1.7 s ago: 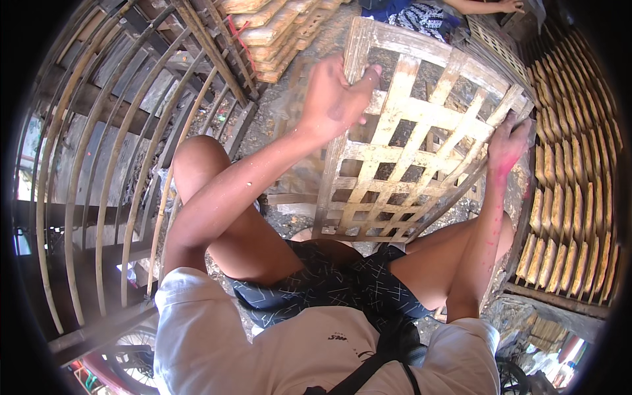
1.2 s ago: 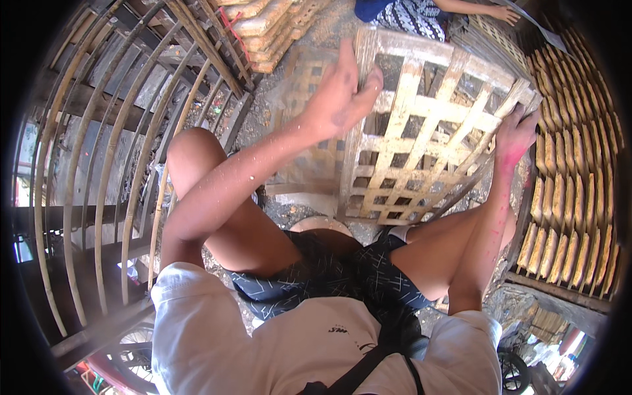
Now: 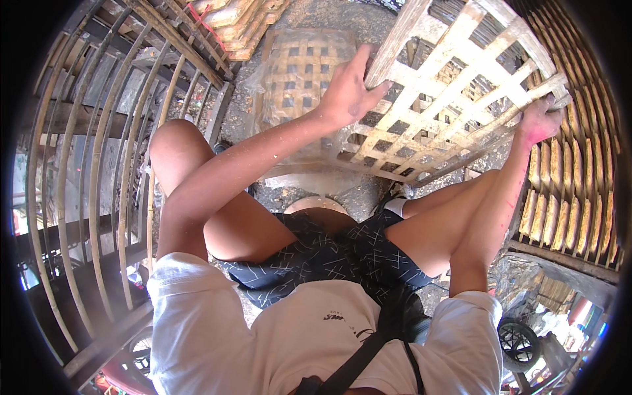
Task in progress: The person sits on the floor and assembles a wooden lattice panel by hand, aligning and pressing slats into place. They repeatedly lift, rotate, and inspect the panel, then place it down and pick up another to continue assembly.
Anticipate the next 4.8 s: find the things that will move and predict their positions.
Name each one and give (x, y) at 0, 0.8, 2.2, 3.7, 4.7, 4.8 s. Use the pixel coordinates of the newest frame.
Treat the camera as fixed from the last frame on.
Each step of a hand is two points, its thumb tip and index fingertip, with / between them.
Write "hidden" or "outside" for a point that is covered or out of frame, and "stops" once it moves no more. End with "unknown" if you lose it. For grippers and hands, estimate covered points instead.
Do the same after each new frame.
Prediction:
woven bamboo lattice panel: (446, 97) (455, 97) (453, 101) (459, 108) stops
left hand: (390, 84)/(377, 52) (398, 66)/(387, 55) (397, 78)/(396, 51) (391, 101)/(392, 81) (393, 89)/(391, 58) (394, 88)/(392, 56)
right hand: (550, 96)/(554, 103) (558, 113)/(549, 122) (550, 108)/(548, 117) (558, 120)/(550, 128) stops

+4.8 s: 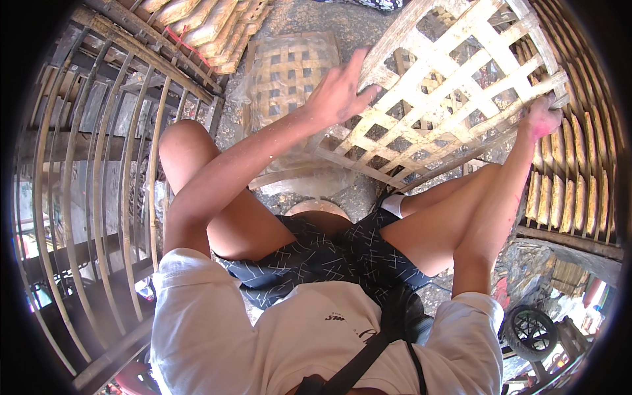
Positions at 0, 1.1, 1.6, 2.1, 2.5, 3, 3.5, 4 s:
left hand: (371, 86)/(366, 54) (377, 94)/(369, 98) (373, 98)/(369, 89) (372, 92)/(368, 73) (374, 87)/(357, 67) (363, 84)/(368, 65) (376, 84)/(376, 69) (365, 111)/(379, 72)
right hand: (550, 93)/(543, 104) (552, 97)/(546, 108) (554, 100)/(546, 110) (555, 103)/(547, 113) (548, 98)/(540, 105) (549, 107)/(546, 117) stops

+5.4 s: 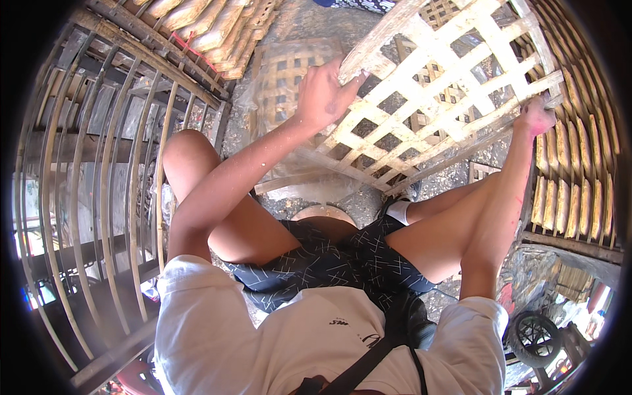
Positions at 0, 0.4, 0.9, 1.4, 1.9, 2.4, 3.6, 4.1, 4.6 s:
woven bamboo lattice panel: (436, 95) (433, 88) (434, 92) (449, 97) (453, 91) (458, 99) (450, 101) (451, 100) (445, 101)
left hand: (360, 76)/(348, 58) (357, 78)/(342, 66) (371, 85)/(361, 70) (378, 85)/(364, 74) (362, 80)/(357, 78) (341, 95)/(359, 60) (368, 93)/(362, 86) (370, 97)/(365, 87) (376, 90)/(344, 101)
right hand: (541, 95)/(532, 101) (542, 89)/(533, 97) (545, 92)/(534, 99) (548, 101)/(541, 108) (555, 107)/(546, 112) (550, 124)/(544, 130) (547, 112)/(541, 119) (545, 108)/(539, 115) (547, 103)/(537, 109)

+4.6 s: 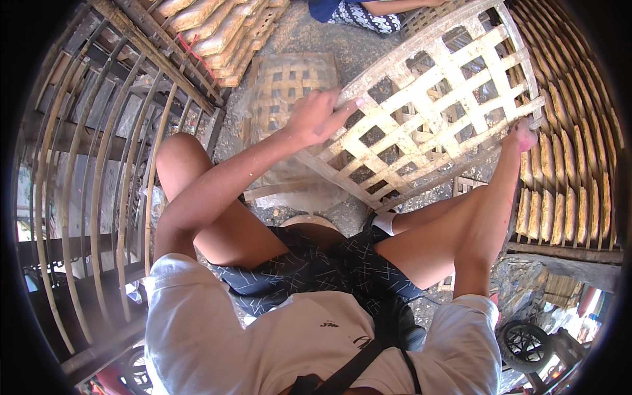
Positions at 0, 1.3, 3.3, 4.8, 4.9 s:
left hand: (363, 102)/(333, 112) (361, 112)/(322, 92) (365, 86)/(351, 35) (335, 45)/(336, 55) (331, 41)/(335, 50)
right hand: (527, 115)/(517, 121) (521, 104)/(516, 109) (517, 84)/(524, 84) (498, 85)/(513, 82) (498, 85)/(514, 81)

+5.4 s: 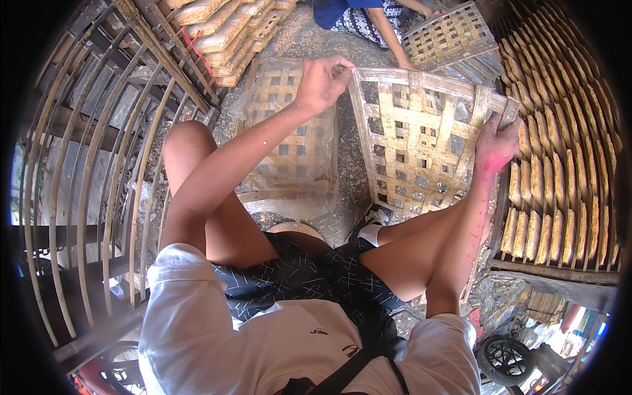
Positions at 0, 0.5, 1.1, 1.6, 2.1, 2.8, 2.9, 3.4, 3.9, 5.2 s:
woven bamboo lattice panel: (423, 144) (419, 142) (418, 143) (417, 145) (425, 145) (426, 147) (427, 147) (446, 137) (445, 157) (370, 96)
left hand: (353, 72)/(352, 70) (337, 61)/(337, 65) (347, 73)/(348, 69) (340, 65)/(338, 73) (351, 83)/(348, 72) (353, 78)/(353, 79) (356, 79)/(355, 80) (357, 91)/(353, 97) (369, 192)/(394, 152) (293, 88)/(288, 89)
right hand: (493, 115)/(511, 111) (492, 115)/(511, 108) (489, 114)/(506, 109) (488, 114)/(504, 107) (496, 119)/(506, 112) (497, 122)/(507, 114) (500, 123)/(509, 113) (525, 136)/(529, 130) (533, 118)/(515, 100) (477, 116)/(475, 70)

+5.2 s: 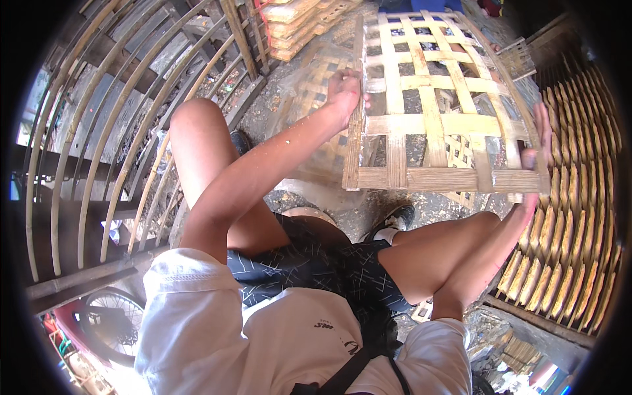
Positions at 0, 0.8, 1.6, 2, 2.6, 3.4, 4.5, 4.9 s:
woven bamboo lattice panel: (439, 104) (456, 115) (454, 117) (460, 105) (491, 126) (514, 122) (493, 104) (484, 113)
left hand: (360, 72)/(353, 72) (382, 62)/(384, 64) (390, 60)/(384, 66) (386, 60)/(378, 64) (418, 97)/(424, 87) (425, 87)/(418, 105) (415, 82)/(413, 98) (417, 83)/(418, 100)
right hand: (536, 154)/(537, 111) (519, 183)/(529, 178) (524, 139)/(516, 143) (529, 136)/(520, 139) (552, 185)/(539, 183) (445, 90)/(452, 81) (460, 145)/(464, 142) (406, 138)/(421, 119)

